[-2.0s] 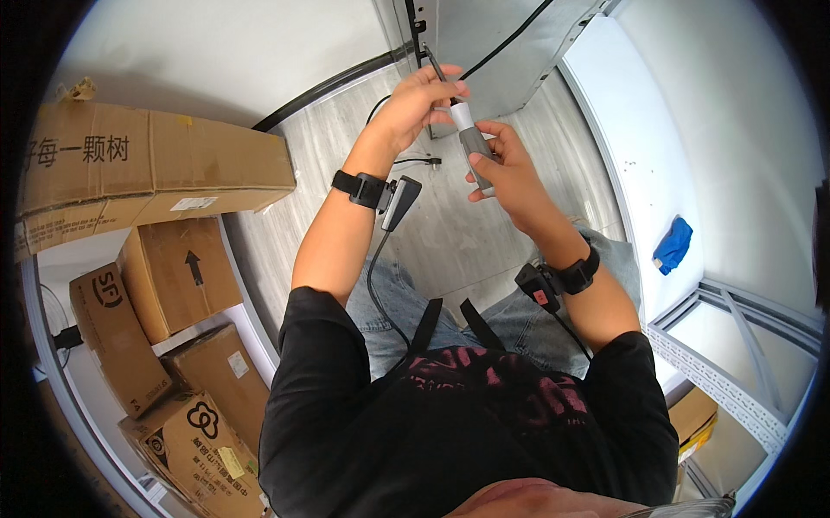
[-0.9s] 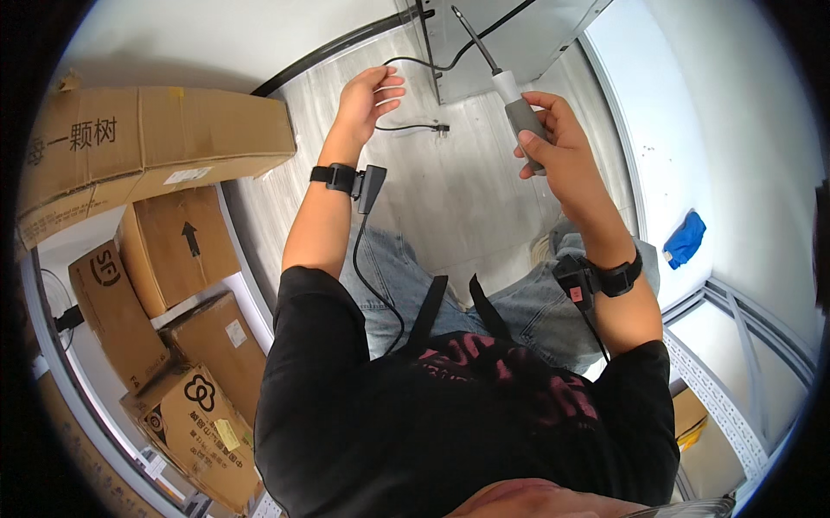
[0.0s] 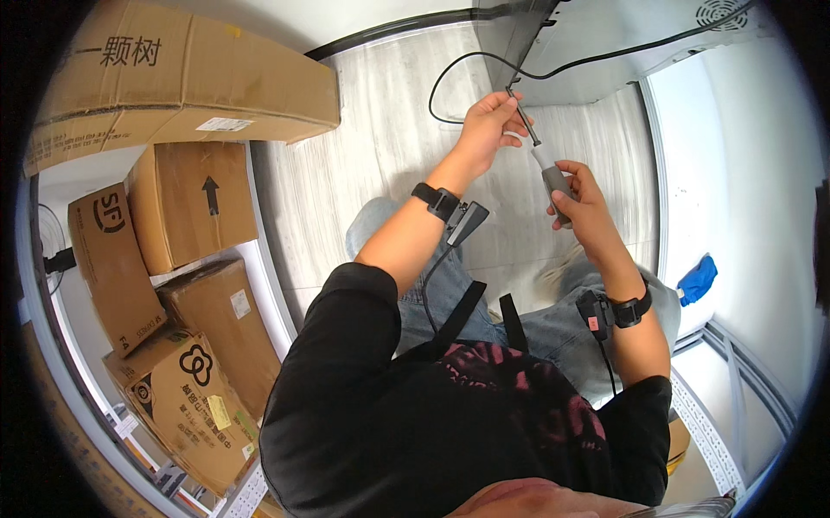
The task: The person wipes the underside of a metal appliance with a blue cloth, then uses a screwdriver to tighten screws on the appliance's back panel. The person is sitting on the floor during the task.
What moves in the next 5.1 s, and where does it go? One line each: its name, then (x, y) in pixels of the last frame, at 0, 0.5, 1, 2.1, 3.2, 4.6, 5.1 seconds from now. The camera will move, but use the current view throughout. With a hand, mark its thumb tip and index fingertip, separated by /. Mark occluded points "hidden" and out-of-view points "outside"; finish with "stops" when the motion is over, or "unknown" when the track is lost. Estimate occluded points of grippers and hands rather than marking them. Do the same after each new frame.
gray and white screwdriver: (546, 162) (545, 157) (562, 134) (563, 120) (548, 122) (547, 124) (566, 138)
left hand: (510, 100)/(523, 104) (527, 105)/(527, 100) (535, 73)/(539, 66) (535, 57)/(535, 50) (541, 60)/(527, 50) (522, 47)/(529, 49) (512, 59)/(521, 60)
right hand: (555, 192)/(554, 167) (555, 179)/(548, 170) (575, 163)/(569, 149) (587, 141)/(569, 134) (554, 155)/(548, 133) (547, 160)/(554, 139) (576, 178)/(577, 153)

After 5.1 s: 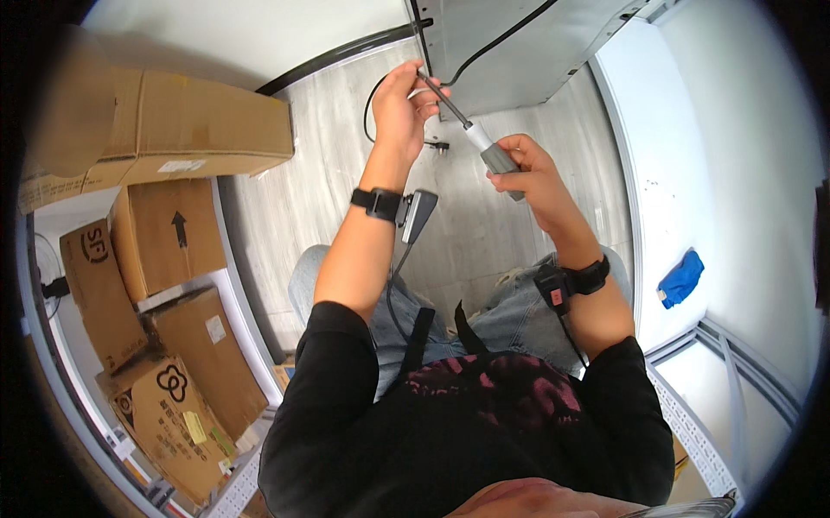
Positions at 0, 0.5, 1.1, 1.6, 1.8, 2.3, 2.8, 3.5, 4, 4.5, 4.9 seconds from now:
gray and white screwdriver: (479, 137) (623, 182) (649, 225) (658, 225) (656, 207) (599, 136) (631, 102) (624, 104) (623, 100) stops
left hand: (410, 66)/(424, 65) (548, 131)/(555, 136) (635, 176)/(634, 173) (633, 182)/(636, 176) (627, 179)/(628, 173) (578, 89)/(581, 93) (607, 49)/(608, 48) (607, 51)/(602, 46) (609, 49)/(603, 42) (609, 46)/(603, 43) (612, 48)/(607, 50)
right hand: (494, 178)/(496, 151) (647, 210)/(636, 189) (648, 246)/(649, 235) (653, 244)/(657, 233) (654, 229)/(657, 216) (608, 155)/(605, 145) (652, 128)/(640, 121) (645, 128)/(630, 121) (644, 122)/(630, 118) (638, 123)/(628, 115) (637, 123)/(625, 112)

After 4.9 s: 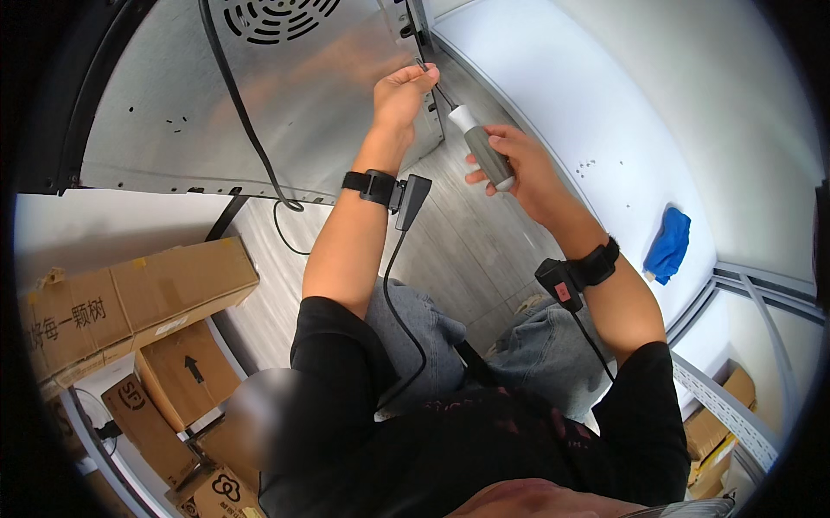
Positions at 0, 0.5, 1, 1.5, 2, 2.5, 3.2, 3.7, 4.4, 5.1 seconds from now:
gray and white screwdriver: (466, 123) (467, 124) (468, 122) (472, 120) (472, 117) (472, 119) (468, 119) (474, 117) (475, 117) (493, 118)
left hand: (435, 67)/(435, 72) (435, 66)/(436, 74) (432, 67)/(434, 68) (433, 66)/(434, 65) (435, 65)/(435, 65) (426, 70)/(432, 62) (429, 64)/(434, 63) (422, 66)/(430, 61) (411, 62)/(427, 58) (423, 67)/(440, 64)
right hand: (487, 143)/(482, 131) (482, 146)/(477, 136) (482, 149)/(480, 130) (483, 158)/(483, 130) (483, 159)/(489, 116) (480, 160)/(484, 125) (475, 155)/(484, 123) (485, 156)/(487, 119) (486, 152)/(491, 119) (509, 154)/(509, 123)

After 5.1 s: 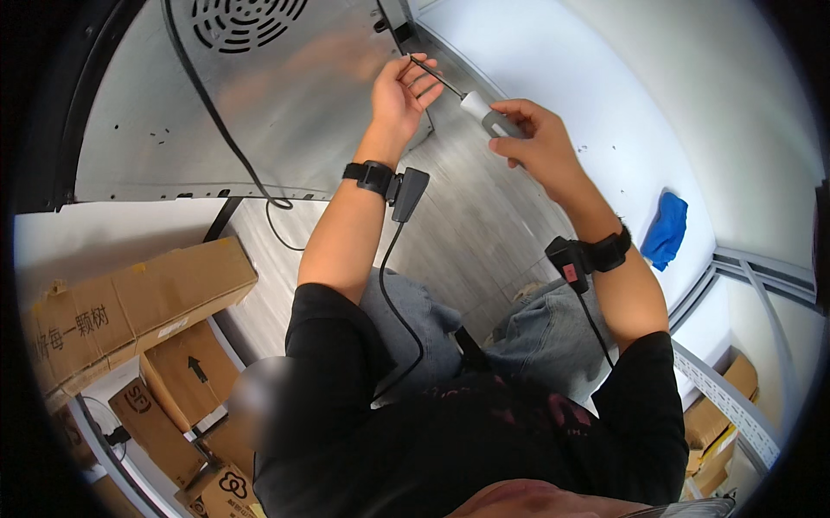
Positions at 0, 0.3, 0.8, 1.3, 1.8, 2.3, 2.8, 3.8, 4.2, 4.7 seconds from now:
gray and white screwdriver: (477, 107) (556, 126) (608, 194) (612, 206) (628, 124) (485, 81) (464, 82) stops
left hand: (407, 59)/(425, 56) (476, 74)/(487, 75) (561, 133)/(560, 134) (560, 151)/(561, 144) (540, 97)/(541, 98) (413, 26)/(434, 23) (398, 24)/(409, 17) (399, 21)/(406, 13) (401, 19)/(413, 17) (409, 18)/(423, 24)
right hand: (495, 143)/(494, 112) (577, 156)/(567, 130) (617, 216)/(614, 198) (616, 227)/(615, 211) (640, 152)/(633, 133) (519, 102)/(510, 87) (486, 108)/(483, 88) (495, 106)/(486, 91) (484, 115)/(489, 85) (492, 114)/(491, 90)

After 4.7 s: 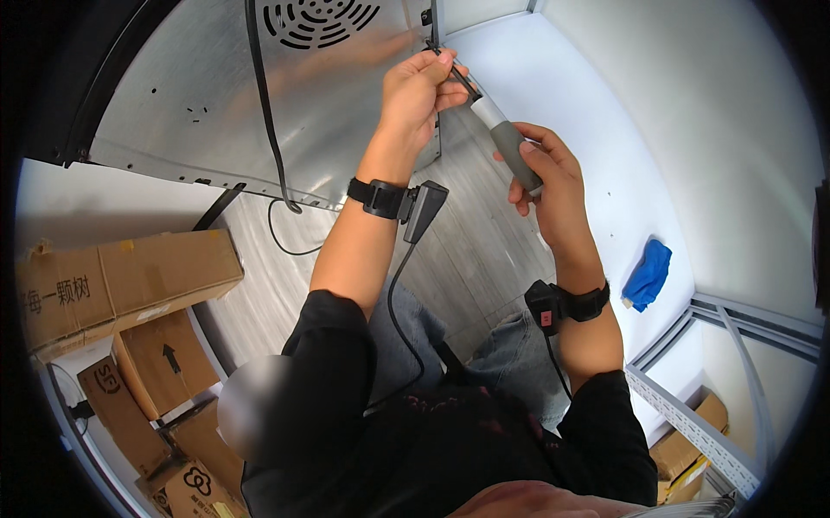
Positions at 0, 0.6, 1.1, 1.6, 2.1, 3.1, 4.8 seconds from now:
gray and white screwdriver: (490, 115) (492, 113) (492, 113) (491, 115) (488, 118) (492, 130) (594, 265)
left hand: (448, 49)/(458, 56) (459, 52)/(471, 75) (468, 58)/(473, 85) (463, 62)/(470, 82) (470, 65)/(474, 83) (427, 52)/(450, 52) (570, 210)/(567, 216)
right hand: (513, 154)/(512, 131) (504, 162)/(521, 130) (502, 163)/(524, 130) (507, 154)/(518, 134) (499, 164)/(516, 133) (498, 174)/(512, 139) (602, 286)/(602, 270)

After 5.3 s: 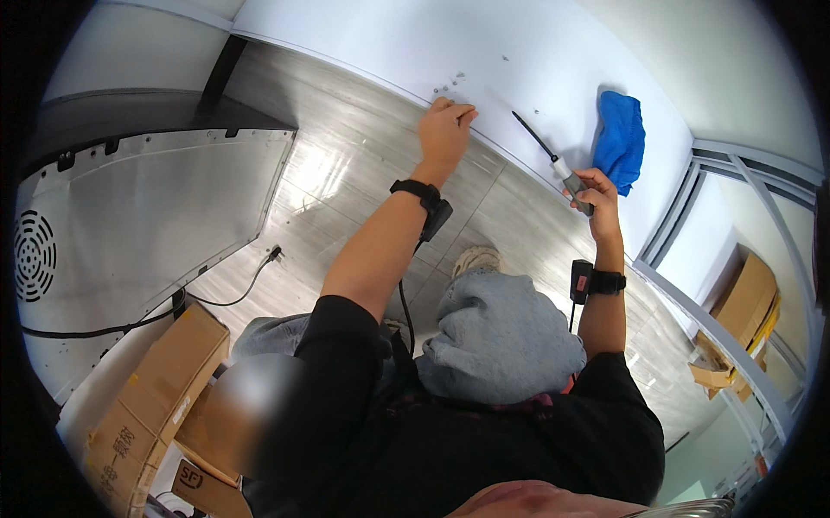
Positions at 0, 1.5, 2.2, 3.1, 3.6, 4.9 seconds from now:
gray and white screwdriver: (562, 168) (295, 154) (286, 148) stops
left hand: (472, 112)/(470, 109) (244, 132)/(254, 121) (233, 122)/(238, 116) (236, 120)/(240, 117) stops
right hand: (581, 194)/(572, 176) (304, 178)/(308, 157) (298, 167)/(298, 150) (291, 177)/(299, 163) (291, 179)/(302, 152) (291, 165)/(297, 155)

